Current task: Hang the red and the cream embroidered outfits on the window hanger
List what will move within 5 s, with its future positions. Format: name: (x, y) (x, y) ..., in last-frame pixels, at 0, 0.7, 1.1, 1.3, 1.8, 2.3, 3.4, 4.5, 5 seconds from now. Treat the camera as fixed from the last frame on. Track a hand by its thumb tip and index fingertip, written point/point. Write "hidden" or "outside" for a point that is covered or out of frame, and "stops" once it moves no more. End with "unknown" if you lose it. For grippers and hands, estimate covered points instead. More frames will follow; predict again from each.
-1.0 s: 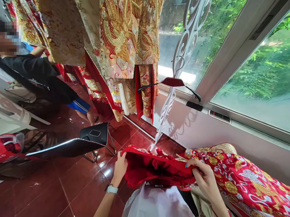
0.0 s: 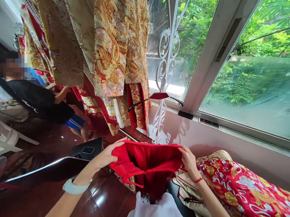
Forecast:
red embroidered skirt: (147, 166) (152, 158) (156, 154) (157, 145) (152, 133) (151, 128) (155, 136) (164, 137) (163, 134)
left hand: (116, 160)/(128, 145) (122, 153)/(133, 145) (128, 158)/(138, 151) (124, 135)/(131, 129) (122, 113)/(127, 109) (125, 104)/(131, 102) (144, 108)/(145, 107) (141, 105)/(143, 105) (144, 106)/(147, 106)
right hand: (185, 155)/(176, 149) (184, 143)/(174, 140) (184, 130)/(176, 127) (187, 123)/(177, 118) (178, 110)/(168, 107) (175, 108)/(165, 101) (175, 108)/(167, 100) (202, 115)/(192, 114) (193, 96)/(186, 90)

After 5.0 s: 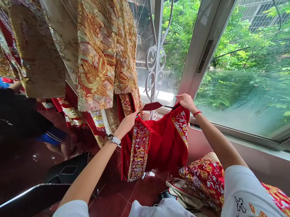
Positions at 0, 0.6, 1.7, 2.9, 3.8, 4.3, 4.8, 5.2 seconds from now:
red embroidered skirt: (156, 143) (155, 139) (148, 139) (153, 140) (147, 138) (149, 140) (147, 140) (146, 139)
left hand: (135, 116)/(138, 115) (132, 119)/(137, 115) (135, 117)/(135, 112) (137, 120)/(134, 112) (145, 168)/(148, 159) (145, 168)/(148, 162) (147, 161)/(150, 156) (148, 156)/(150, 154)
right hand: (182, 103)/(175, 98) (172, 94)/(167, 88) (170, 121)/(165, 113) (179, 123)/(182, 114) (147, 162)/(146, 162) (148, 156)/(149, 154) (150, 156)/(154, 154) (150, 154)/(154, 154)

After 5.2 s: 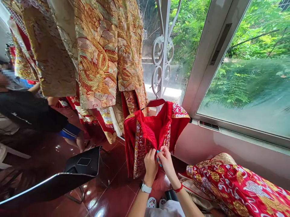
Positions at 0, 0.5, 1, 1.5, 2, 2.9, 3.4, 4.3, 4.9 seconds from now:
left hand: (154, 154)/(157, 152) (154, 154)/(156, 155) (156, 153)/(158, 155) (155, 152)/(158, 154) (155, 148)/(158, 149) (155, 147)/(159, 146) (155, 146)/(159, 145) (151, 145)/(153, 146) (140, 111)/(139, 113)
right hand: (157, 153)/(161, 153) (156, 150)/(160, 151) (159, 146)/(163, 145) (157, 148)/(161, 149) (157, 137)/(162, 138) (158, 140)/(162, 142) (157, 134)/(162, 138) (155, 130)/(159, 130) (174, 109)/(170, 102)

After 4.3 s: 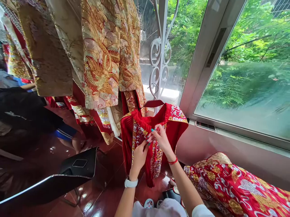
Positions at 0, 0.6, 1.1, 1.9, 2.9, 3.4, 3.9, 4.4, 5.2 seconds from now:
left hand: (148, 144)/(151, 145) (138, 111)/(136, 113) (134, 110)/(131, 111) (128, 111)/(129, 112) (156, 135)/(155, 135) (156, 135)/(157, 138) (157, 162)/(160, 171) (153, 185)/(154, 199) (144, 179)/(147, 170)
right hand: (152, 129)/(156, 130) (171, 109)/(167, 102) unknown

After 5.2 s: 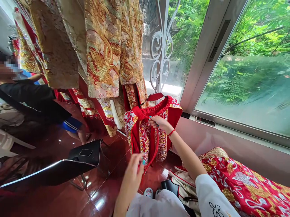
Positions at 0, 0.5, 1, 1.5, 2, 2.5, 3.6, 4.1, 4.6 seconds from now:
right hand: (147, 118)/(153, 120) (146, 119)/(152, 122) (145, 117)/(148, 121) (145, 118)/(150, 122) (154, 112)/(160, 114) (152, 115)/(159, 118) unknown

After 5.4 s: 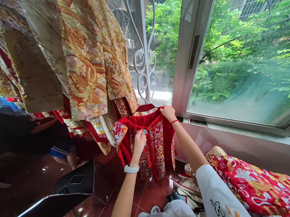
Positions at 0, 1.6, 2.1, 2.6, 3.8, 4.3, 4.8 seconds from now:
left hand: (147, 129)/(145, 135) (147, 132)/(145, 137) (145, 134)/(144, 138) (139, 133)/(141, 132) (147, 131)/(150, 137) (144, 129)/(147, 135) (141, 124)/(147, 122)

